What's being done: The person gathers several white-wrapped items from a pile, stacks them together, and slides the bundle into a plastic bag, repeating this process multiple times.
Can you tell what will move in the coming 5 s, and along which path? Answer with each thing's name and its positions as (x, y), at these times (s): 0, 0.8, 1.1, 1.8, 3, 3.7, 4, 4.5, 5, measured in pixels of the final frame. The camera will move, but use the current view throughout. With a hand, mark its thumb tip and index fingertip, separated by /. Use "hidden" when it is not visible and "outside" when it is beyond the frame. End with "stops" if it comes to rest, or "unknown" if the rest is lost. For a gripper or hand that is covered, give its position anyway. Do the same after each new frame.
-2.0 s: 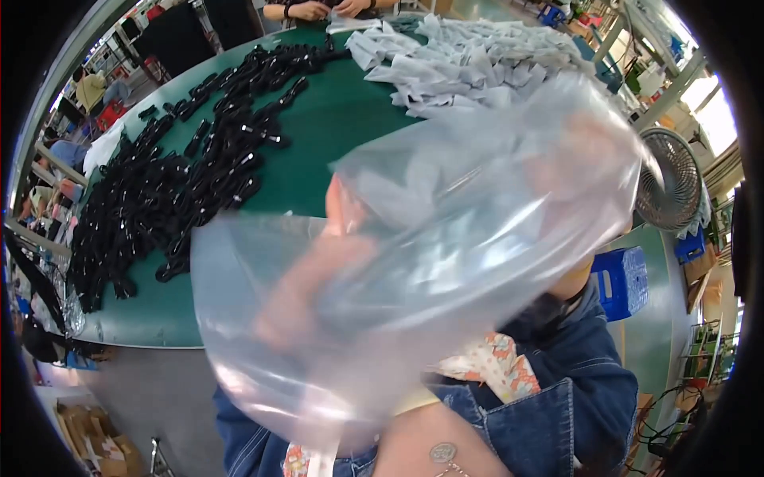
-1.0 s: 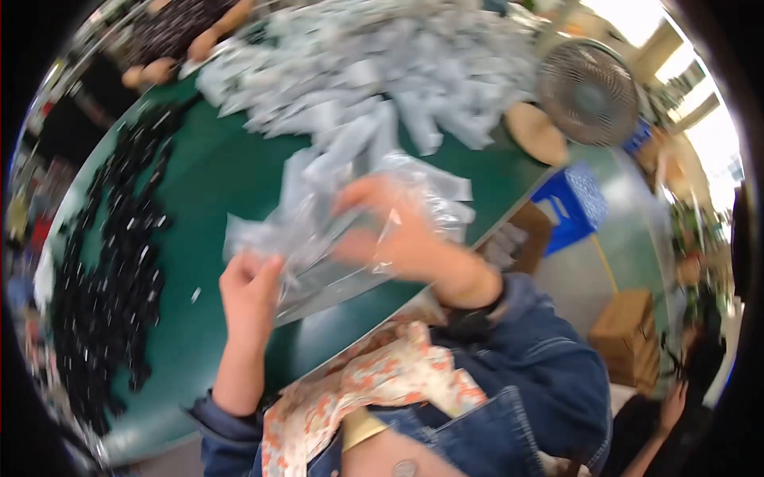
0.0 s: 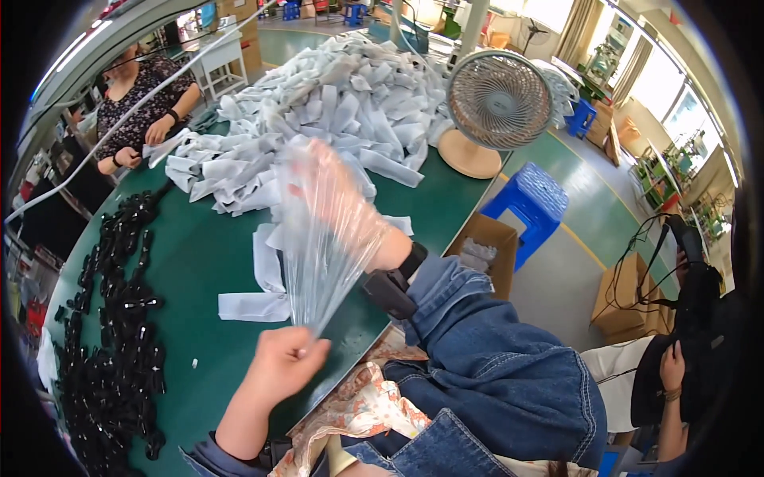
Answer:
clear plastic bag: (322, 233) (148, 324) (180, 357) (182, 351) stops
bundle of white-wrapped items: (257, 304) (257, 304) (257, 304) (276, 296) (281, 308) (284, 306) stops
left hand: (327, 355)/(304, 362) (216, 383)/(217, 382) (205, 428)/(190, 428) (281, 306)/(257, 299) (304, 315)/(277, 301) (302, 318)/(299, 301) (284, 320)/(281, 300) (289, 317)/(289, 294) (269, 321)/(263, 309)
right hand: (262, 224)/(253, 204) (158, 357)/(129, 328) (235, 350)/(220, 346) (304, 303)/(305, 282) (307, 281)/(309, 270) (357, 265)/(353, 249) (297, 287)/(290, 274) (345, 241)/(339, 229) (303, 286)/(299, 264)

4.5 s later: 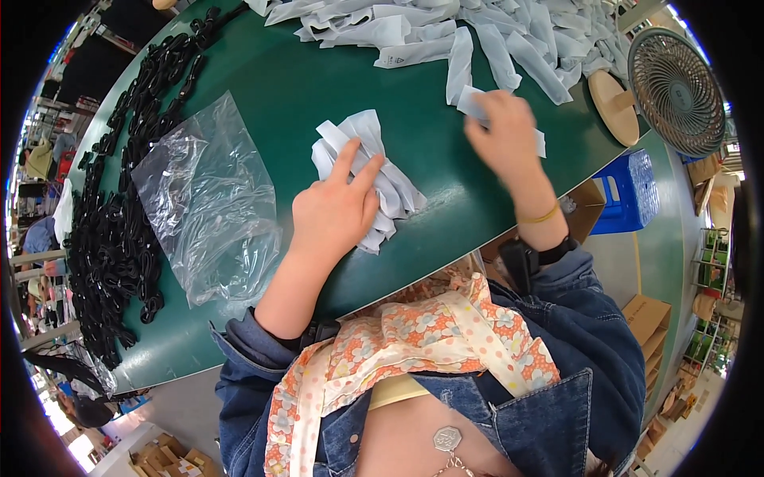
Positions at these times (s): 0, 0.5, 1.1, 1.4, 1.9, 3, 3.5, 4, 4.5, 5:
clear plastic bag: (209, 199) (209, 199) (209, 199) (209, 199) (215, 204) (261, 187) (252, 178) (249, 195) (250, 192) (266, 198)
bundle of white-wrapped items: (366, 176) (370, 172) (370, 218) (379, 214) (313, 257) (255, 148) (242, 120) (237, 134) stops
left hand: (368, 191)/(379, 162) (341, 188)/(338, 170) (365, 238)/(360, 182) (378, 241)/(372, 179) (217, 263)/(198, 252) (303, 294)/(298, 292) (296, 304)/(292, 306) (297, 325)/(278, 320) (281, 324)/(265, 316) (334, 272)/(329, 261)
right hand: (472, 126)/(470, 109) (399, 158)/(403, 129) (401, 244)/(357, 191) (407, 239)/(358, 205) (379, 257)/(314, 227) (276, 173)/(265, 120) (246, 167)/(229, 128) (237, 64)/(241, 47) (314, 88)/(295, 69) (461, 167)/(438, 149)

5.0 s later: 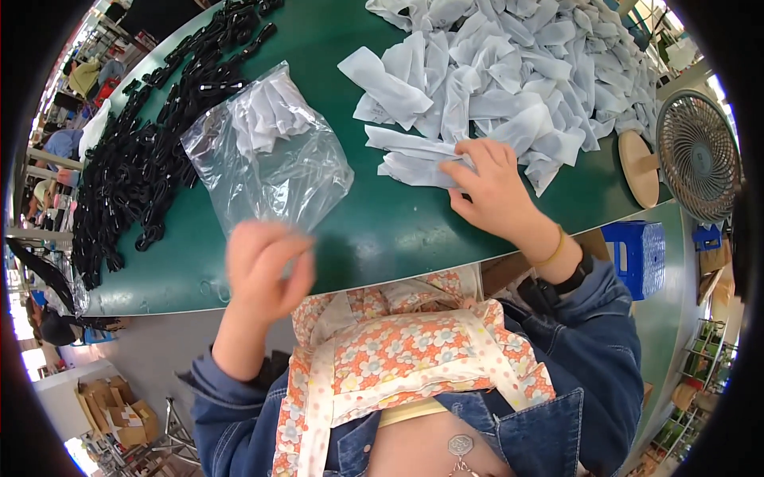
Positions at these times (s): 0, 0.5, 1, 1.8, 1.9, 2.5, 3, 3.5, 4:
bundle of white-wrapped items: (420, 159) (443, 197) (405, 205) (404, 198) (415, 194) (395, 191) (400, 188) (400, 191) (404, 185)
left hand: (308, 249)/(305, 236) (409, 199)/(402, 184) (389, 233)/(372, 212) (415, 236)/(400, 198) (418, 238)/(413, 200) (411, 231)/(416, 201) (413, 230)/(428, 196) (413, 229)/(427, 196) (402, 228)/(401, 194)
right hand: (460, 193)/(441, 170) (489, 202)/(482, 185) (421, 220)/(419, 176) (458, 210)/(461, 190) (440, 219)/(442, 203) (466, 147)/(471, 130) (481, 132)/(477, 109) (500, 206)/(484, 188) (444, 209)/(447, 175)

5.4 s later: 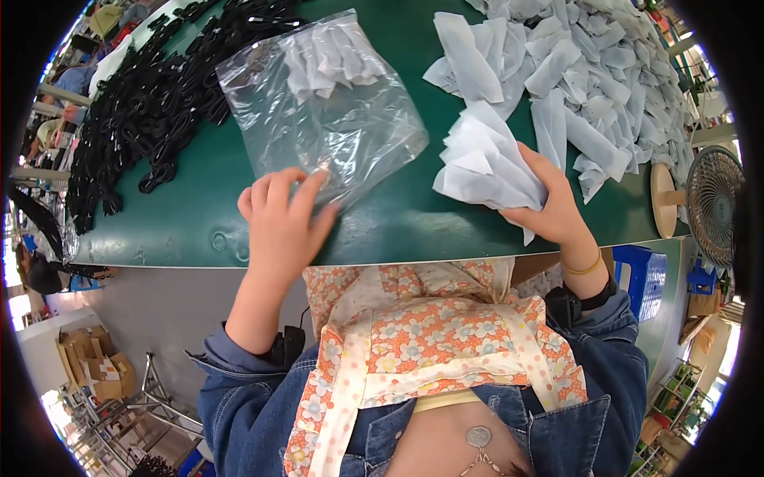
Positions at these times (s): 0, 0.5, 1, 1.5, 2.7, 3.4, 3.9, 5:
bundle of white-wrapped items: (492, 167) (300, 136) (271, 101) (248, 85) (263, 88) stops
bundle of white-wrapped items: hidden hidden hidden hidden (443, 175) (448, 165) (457, 166) (461, 153)
left hand: (338, 208)/(331, 172) (350, 180)/(341, 167) (340, 228)/(327, 231) (297, 241)/(283, 253) (451, 194)/(446, 169) (465, 206)/(467, 173) (462, 204)/(474, 173) (462, 199)/(479, 168)
right hand: (498, 217)/(503, 147) (345, 166)/(360, 110) (291, 131)/(315, 78) (268, 144)/(254, 103) (510, 173)/(517, 161) (515, 170)/(513, 148) (506, 119)/(516, 116) (493, 162)/(502, 140)

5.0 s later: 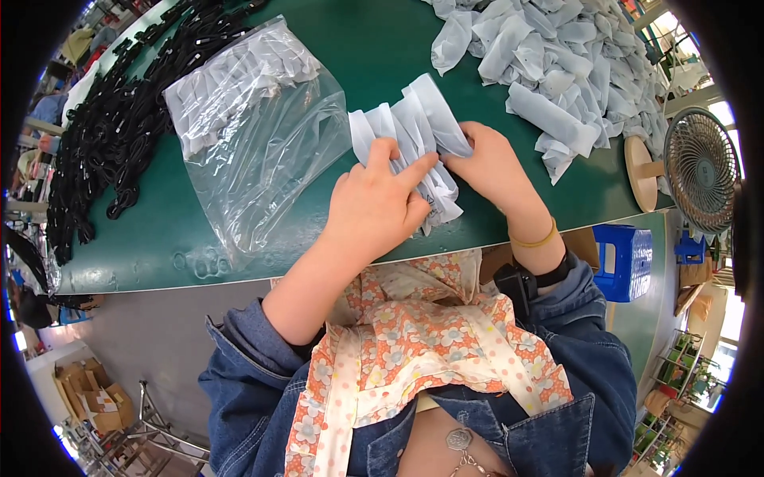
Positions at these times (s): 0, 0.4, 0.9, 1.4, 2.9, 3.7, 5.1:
clear plastic bag: (257, 131) (257, 131) (257, 131) (257, 131) (324, 103) (284, 94) (246, 129)
bundle of white-wrapped items: (409, 149) (398, 161) (417, 195) (406, 166) (251, 74) (229, 73) (204, 101)
left hand: (412, 198)/(428, 162) (374, 205)/(372, 182) (404, 220)/(427, 155) (316, 218)/(302, 161) (201, 65)/(195, 47) (269, 194)/(261, 199) (221, 258)/(218, 259)
right hand: (446, 155)/(455, 131) (420, 193)/(437, 140) (439, 236)/(412, 168) (451, 214)/(422, 156) (267, 111)/(283, 49) (227, 101)/(262, 37) (371, 58)/(374, 43)

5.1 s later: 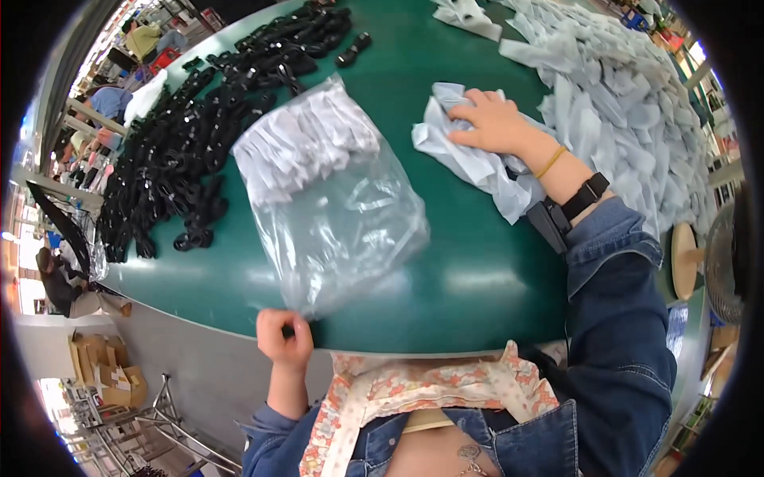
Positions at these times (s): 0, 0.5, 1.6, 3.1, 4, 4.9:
clear plastic bag: (328, 197) (333, 214) stops
bundle of white-wrapped items: (472, 145) (465, 246) (458, 277) (460, 267) (476, 265) (450, 263)
left hand: (293, 316)/(292, 318) (436, 298)/(443, 288) (447, 299)/(430, 262) (475, 316)/(482, 286) (474, 313)/(497, 286) (434, 321)/(444, 286)
right hand: (453, 137)/(455, 117) (490, 282)/(490, 265) (465, 286)/(478, 239) (501, 261)/(494, 233) (527, 208)/(531, 188) (472, 308)/(489, 249)

